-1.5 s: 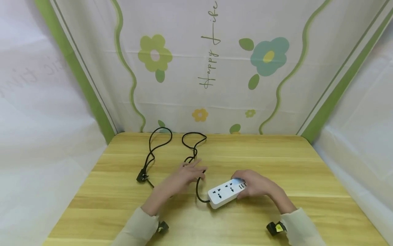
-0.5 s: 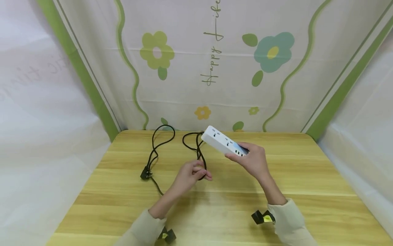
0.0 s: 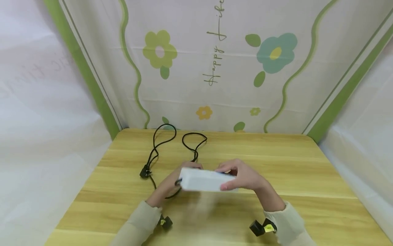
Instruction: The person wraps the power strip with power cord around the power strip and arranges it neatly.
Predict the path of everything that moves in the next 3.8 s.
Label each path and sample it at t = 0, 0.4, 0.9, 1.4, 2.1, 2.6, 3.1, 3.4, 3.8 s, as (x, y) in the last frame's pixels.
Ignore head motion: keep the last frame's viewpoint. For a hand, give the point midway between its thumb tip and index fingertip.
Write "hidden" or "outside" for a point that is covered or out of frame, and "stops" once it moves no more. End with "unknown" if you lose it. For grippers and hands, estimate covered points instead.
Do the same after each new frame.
white power strip with black cord: (208, 181) (202, 195) (213, 165) (227, 147) (224, 148) (212, 176) (206, 184) (209, 171) (216, 157)
right hand: (216, 183) (210, 199) (219, 171) (233, 154) (229, 155) (219, 179) (212, 187) (215, 176) (222, 164)

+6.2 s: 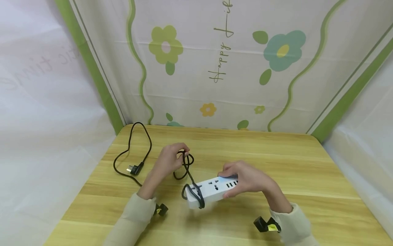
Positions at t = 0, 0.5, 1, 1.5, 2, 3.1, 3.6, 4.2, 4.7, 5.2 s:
white power strip with black cord: (213, 190) (213, 178) (217, 163) (212, 165) (211, 165) (236, 139) (236, 144) (216, 165) (209, 186) (209, 178)
left hand: (187, 154) (189, 161) (202, 166) (202, 162) (203, 163) (209, 182) (199, 165) (190, 159) (194, 164) (193, 165)
right hand: (220, 190) (221, 181) (222, 169) (218, 171) (217, 170) (241, 147) (241, 149) (223, 168) (215, 186) (216, 182)

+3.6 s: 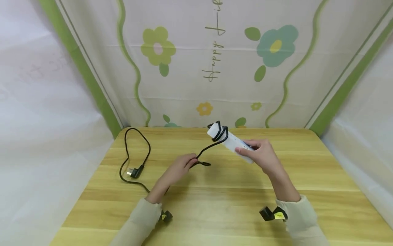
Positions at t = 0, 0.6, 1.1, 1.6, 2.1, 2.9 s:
white power strip with black cord: (232, 142) (213, 164) (206, 186) (207, 178) (210, 166) (225, 150)
left hand: (196, 165) (188, 159) (191, 164) (190, 165) (182, 162) (195, 158)
right hand: (238, 147) (220, 167) (213, 185) (213, 181) (217, 172) (232, 154)

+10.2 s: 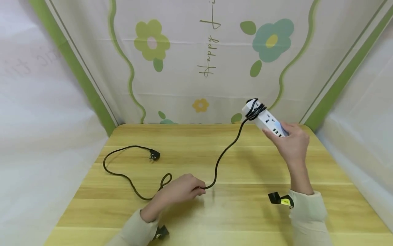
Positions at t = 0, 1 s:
white power strip with black cord: (266, 121) (258, 123)
left hand: (202, 195) (196, 179)

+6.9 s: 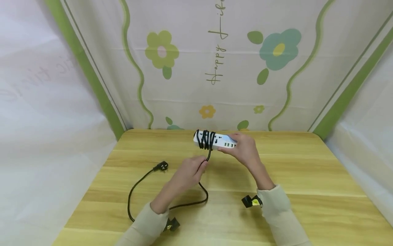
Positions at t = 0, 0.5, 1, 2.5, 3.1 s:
white power strip with black cord: (216, 141) (230, 127) (233, 128) (205, 163) (202, 179)
left hand: (206, 167) (211, 173) (207, 171) unknown
right hand: (223, 143) (238, 132) (241, 131) (210, 162) (207, 178)

